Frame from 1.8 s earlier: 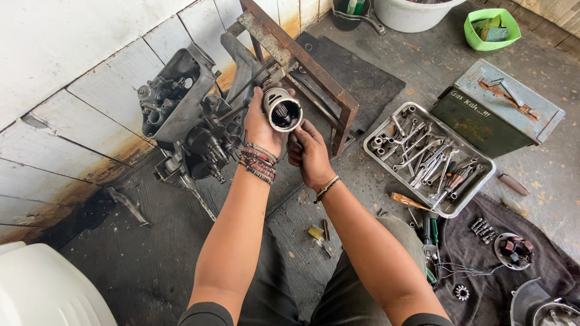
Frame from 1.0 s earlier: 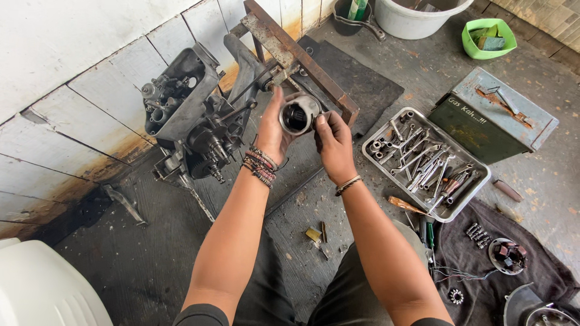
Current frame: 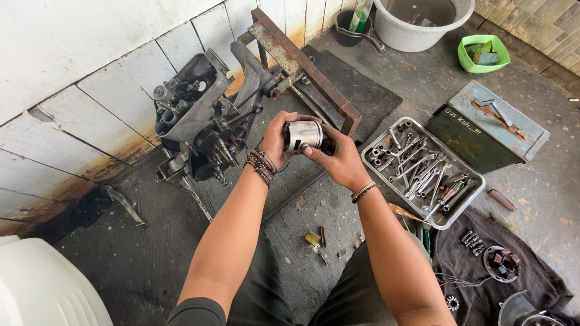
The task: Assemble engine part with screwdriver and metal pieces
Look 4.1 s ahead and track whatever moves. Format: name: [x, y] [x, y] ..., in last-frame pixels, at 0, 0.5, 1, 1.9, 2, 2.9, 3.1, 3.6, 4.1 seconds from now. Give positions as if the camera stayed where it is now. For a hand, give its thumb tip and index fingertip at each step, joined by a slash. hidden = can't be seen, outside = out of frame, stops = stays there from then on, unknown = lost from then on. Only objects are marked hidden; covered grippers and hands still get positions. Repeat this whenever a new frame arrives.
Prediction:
silver metal piston: [304, 135] [307, 136] [293, 148] stops
left hand: [297, 114]/[316, 118] [299, 116]/[321, 119] [288, 129]/[310, 127] [291, 133]/[312, 128] [288, 129]/[312, 125] [286, 128]/[310, 124] [289, 129]/[313, 126] [294, 134]/[315, 133] [290, 130]/[312, 128]
right hand: [300, 148]/[306, 126] [306, 150]/[314, 127] [293, 169]/[305, 136] [298, 167]/[306, 135] [298, 163]/[304, 132] [295, 162]/[306, 133] [297, 165]/[307, 135] [298, 168]/[308, 140] [297, 161]/[303, 137]

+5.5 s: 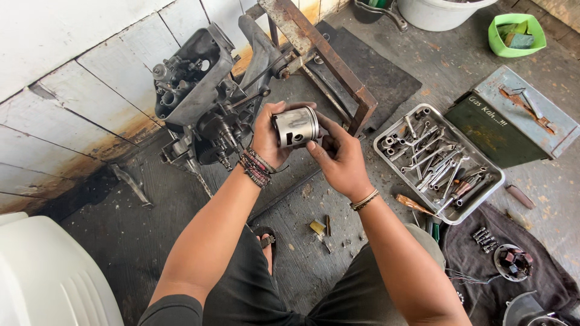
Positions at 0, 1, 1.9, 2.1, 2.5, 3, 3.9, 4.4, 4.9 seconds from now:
silver metal piston: [296, 126] [306, 127] [332, 110] [333, 112] [333, 116] [334, 124] [333, 128] [334, 129] [321, 132]
left hand: [284, 103]/[315, 102] [285, 107]/[310, 115] [316, 122]/[313, 91] [319, 126]/[315, 95] [322, 129]/[319, 96] [331, 137]/[332, 106] [320, 127]/[330, 111] [321, 126]/[332, 115] [317, 112]/[322, 121]
right hand: [311, 141]/[315, 117] [320, 134]/[323, 118] [336, 126]/[337, 121] [335, 121]/[336, 119] [326, 132]/[339, 110] [340, 121]/[341, 121] [340, 119]/[340, 126] [336, 121]/[343, 125] [345, 138]/[331, 126]

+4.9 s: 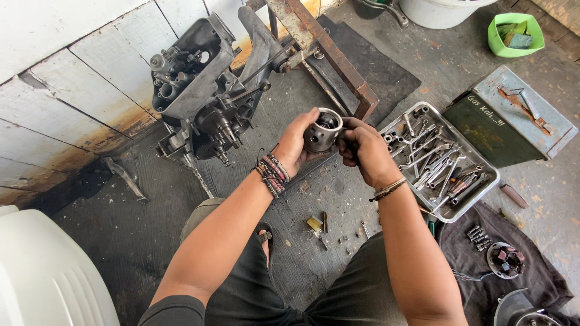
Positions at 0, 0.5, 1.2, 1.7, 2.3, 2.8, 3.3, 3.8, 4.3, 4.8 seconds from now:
silver metal piston: [323, 129] [317, 124] [323, 134] [326, 134] [332, 132] stops
left hand: [319, 109]/[324, 118] [309, 100]/[313, 115] [311, 110]/[325, 124] [311, 106]/[324, 121] [332, 132]/[331, 125] [332, 134]/[330, 123] [341, 137]/[336, 117] [333, 135]/[330, 115] stops
right hand: [347, 136]/[333, 123] [368, 123]/[361, 98] [332, 128]/[336, 90] [324, 135]/[343, 90] [334, 130]/[345, 97] [338, 133]/[343, 100] [340, 132]/[347, 99] [342, 134]/[344, 103] [342, 133]/[346, 107] [342, 135]/[343, 109]

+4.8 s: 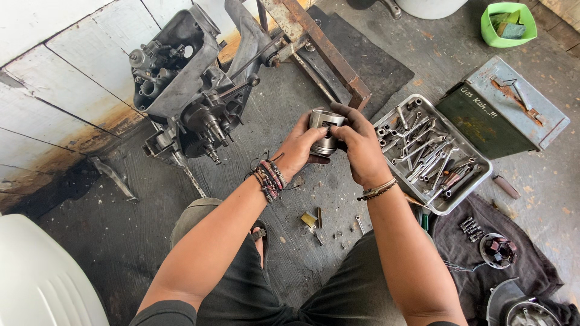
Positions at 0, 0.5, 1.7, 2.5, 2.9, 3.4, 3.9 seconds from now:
left hand: [326, 130]/[324, 112] [323, 137]/[324, 113] [325, 142]/[324, 108] [324, 140]/[323, 107] [323, 140]/[310, 97] [317, 140]/[306, 95] [317, 139]/[307, 96]
right hand: [334, 130]/[335, 104] [333, 136]/[333, 104] [336, 138]/[335, 99] [333, 143]/[332, 105] [331, 141]/[329, 98] [328, 140]/[322, 104] [329, 142]/[320, 108]

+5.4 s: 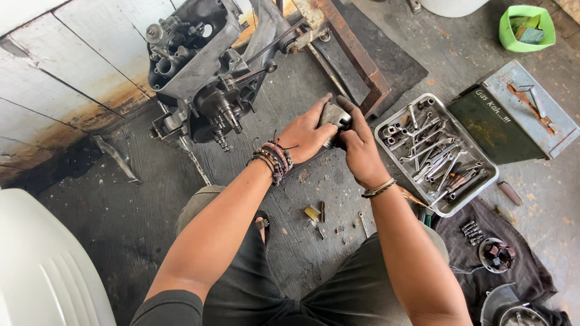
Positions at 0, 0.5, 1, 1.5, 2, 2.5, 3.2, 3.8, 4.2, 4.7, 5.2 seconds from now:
left hand: [336, 128]/[330, 93] [348, 121]/[341, 99] [349, 121]/[340, 97] [344, 128]/[343, 94] [341, 127]/[347, 90] [341, 120]/[346, 93] [342, 120]/[347, 96] [342, 121]/[345, 98] [338, 126]/[342, 93] [334, 134]/[342, 97] [334, 146]/[344, 105]
right hand: [347, 136]/[342, 98] [348, 132]/[355, 88] [349, 129]/[360, 92] [345, 124]/[353, 96] [344, 125]/[353, 97] [344, 124]/[351, 98] [342, 126]/[350, 99] [345, 123]/[350, 107] [349, 125]/[353, 90] [342, 133]/[347, 100] [342, 138]/[345, 112]

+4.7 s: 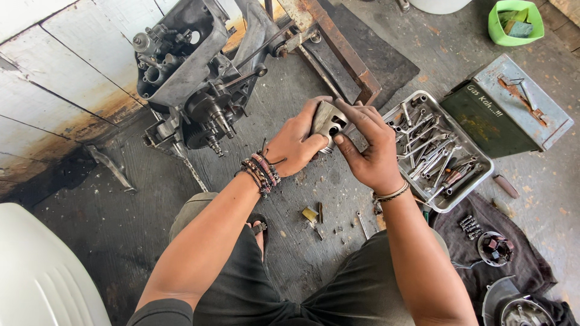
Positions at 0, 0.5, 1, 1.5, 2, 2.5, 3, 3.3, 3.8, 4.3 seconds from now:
silver metal piston: [328, 124] [331, 128] [332, 132] [330, 132] [329, 129] [331, 102] [341, 116] [337, 124] [336, 127] [340, 128]
left hand: [326, 136]/[332, 99] [326, 148]/[335, 107] [326, 148]/[337, 112] [323, 147]/[333, 112] [322, 141]/[333, 107] [340, 118]/[318, 85] [335, 121]/[328, 85] [332, 125]/[336, 93] [339, 130]/[342, 108] [344, 131]/[344, 108]
right hand: [333, 135]/[337, 102] [334, 140]/[336, 114] [333, 142]/[336, 113] [332, 143]/[335, 117] [335, 135]/[333, 111] [352, 100]/[341, 90] [365, 101]/[351, 92] [358, 104]/[339, 95] [367, 109]/[342, 98] [370, 110]/[346, 99]

